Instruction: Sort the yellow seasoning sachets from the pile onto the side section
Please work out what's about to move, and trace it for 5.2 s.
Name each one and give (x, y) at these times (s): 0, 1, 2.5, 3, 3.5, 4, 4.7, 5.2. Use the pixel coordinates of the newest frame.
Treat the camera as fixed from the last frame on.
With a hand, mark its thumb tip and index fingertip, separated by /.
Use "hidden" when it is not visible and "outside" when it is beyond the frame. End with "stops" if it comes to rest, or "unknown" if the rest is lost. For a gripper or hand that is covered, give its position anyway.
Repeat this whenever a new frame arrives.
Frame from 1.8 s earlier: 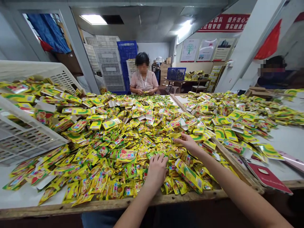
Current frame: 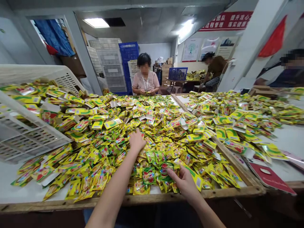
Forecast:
yellow-green seasoning sachets: (168, 168) (167, 155) hidden hidden hidden hidden hidden hidden
small yellow carton: (138, 135) (157, 168) (185, 141) hidden hidden hidden hidden hidden
yellow-green seasoning sachets: hidden hidden hidden hidden (165, 150) (156, 146) (143, 159) (180, 157)
left hand: (145, 140)/(138, 130) (157, 176)/(157, 155) (160, 176)/(155, 160) (145, 169)/(143, 162) (147, 151)/(145, 144) (141, 146)/(142, 147) (141, 157)/(140, 158) (116, 122)/(114, 120)
right hand: (168, 168)/(166, 165) (163, 162)/(169, 163) (191, 137)/(195, 130) (166, 154)/(165, 150) (165, 153)/(159, 148) (153, 149)/(155, 144) (140, 163)/(142, 160) (178, 155)/(178, 159)

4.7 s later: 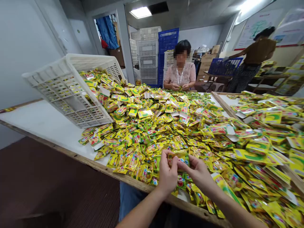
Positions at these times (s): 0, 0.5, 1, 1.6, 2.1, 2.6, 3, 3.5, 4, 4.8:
yellow-green seasoning sachets: (179, 160) (228, 175) (237, 181) (245, 185) (234, 163) (219, 161) (217, 158) hidden hidden hidden
small yellow carton: hidden hidden (141, 112) (160, 113) (199, 165) (201, 176) (200, 174) (200, 175) (197, 166) outside
left hand: (176, 157)/(174, 157) (149, 113)/(147, 111) (144, 116)/(143, 111) (159, 114)/(157, 111) (202, 173)/(199, 157) (207, 185)/(201, 165) (204, 184)/(200, 163) (204, 184)/(198, 162) (202, 172)/(187, 153) (189, 185)/(185, 174)
right hand: (177, 164)/(176, 161) (227, 172)/(223, 177) (237, 178)/(229, 179) (245, 181)/(237, 180) (226, 164)/(223, 164) (210, 164)/(219, 170) (217, 164)/(212, 163) (214, 171)/(206, 169) (203, 171)/(193, 170) (298, 125)/outside

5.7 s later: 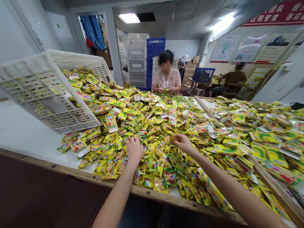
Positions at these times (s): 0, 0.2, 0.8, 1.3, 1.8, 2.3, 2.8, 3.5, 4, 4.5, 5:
yellow-green seasoning sachets: (174, 139) (174, 143) (163, 152) (184, 163) (195, 150) (184, 156) hidden hidden hidden hidden hidden
small yellow carton: (111, 122) (111, 122) (111, 122) (111, 122) (166, 155) (171, 167) (167, 166) (176, 164) (212, 172) hidden hidden
left hand: (140, 144)/(140, 138) (142, 142)/(142, 142) (153, 153)/(152, 157) (114, 124)/(119, 121) (167, 162)/(163, 148) (174, 171)/(169, 158) (171, 170)/(164, 156) (177, 167)/(169, 160) (178, 181)/(173, 169) (170, 175)/(169, 174) (162, 151)/(163, 148)
right hand: (173, 141)/(170, 140) (171, 143)/(170, 142) (163, 155)/(165, 155) (182, 165)/(182, 167) (193, 154)/(195, 148) (180, 162)/(182, 157) (175, 158)/(173, 160) (182, 168)/(177, 169) (215, 171)/(216, 166) (179, 157)/(179, 159) (183, 150)/(181, 152)

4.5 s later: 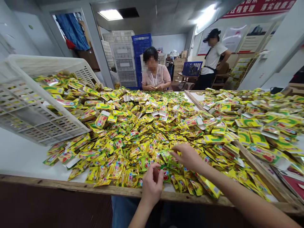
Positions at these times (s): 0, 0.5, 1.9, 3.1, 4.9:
yellow-green seasoning sachets: hidden (174, 145) (187, 158) (185, 163) hidden
small yellow carton: (101, 120) (101, 120) (111, 113) (174, 175) hidden
left hand: (162, 172)/(161, 170) (154, 149)/(155, 146) (118, 119)/(109, 113) (173, 176)/(169, 161) (150, 171)/(150, 168)
right hand: (171, 153)/(171, 154) (174, 145)/(172, 148) (186, 153)/(184, 152) (184, 161)/(177, 159) unknown

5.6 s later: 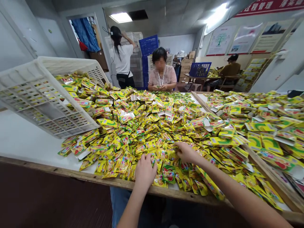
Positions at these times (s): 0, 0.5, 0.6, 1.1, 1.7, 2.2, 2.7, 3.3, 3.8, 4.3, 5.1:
yellow-green seasoning sachets: (175, 148) (162, 152) (163, 153) (179, 153) (190, 159) (190, 152) hidden hidden hidden hidden hidden
small yellow carton: (127, 117) (127, 117) (127, 117) (127, 117) (134, 112) (175, 158) (177, 164) (174, 166) (176, 167) (276, 97) hidden
left hand: (153, 162)/(151, 155) (154, 155)/(152, 158) (157, 155)/(154, 161) (142, 128)/(143, 127) (138, 118)/(132, 109) (178, 161)/(173, 146) (180, 169)/(173, 154) (177, 170)/(171, 153) (175, 169)/(168, 164) (161, 167)/(161, 165) (144, 133)/(145, 129)
right hand: (177, 153)/(172, 151) (171, 150)/(169, 150) (170, 150)/(166, 153) (177, 152)/(176, 155) (190, 156)/(188, 155) (187, 156)/(186, 153) (182, 163)/(187, 154) (173, 167)/(173, 163) (184, 168)/(188, 156) (282, 112)/outside (189, 154)/(185, 153)

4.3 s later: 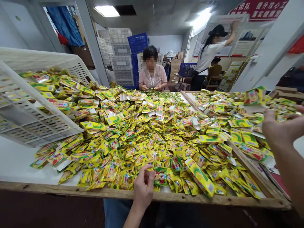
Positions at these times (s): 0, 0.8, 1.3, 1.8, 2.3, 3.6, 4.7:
yellow-green seasoning sachets: hidden (174, 150) (171, 144) (152, 175) (168, 177) (160, 161) hidden
small yellow carton: hidden hidden hidden hidden (94, 128) (152, 176) (209, 137)
left hand: (153, 172)/(152, 169) (135, 136)/(135, 132) (145, 150)/(142, 148) (148, 173)/(145, 171) (103, 128)/(103, 125) (158, 177)/(148, 163) (163, 179)/(153, 162)
right hand: (260, 111)/(282, 103) (180, 154)/(176, 154) (169, 148)/(164, 146) (147, 182)/(150, 184) (165, 177)/(165, 175) (156, 168)/(159, 161) (212, 135)/(218, 130)

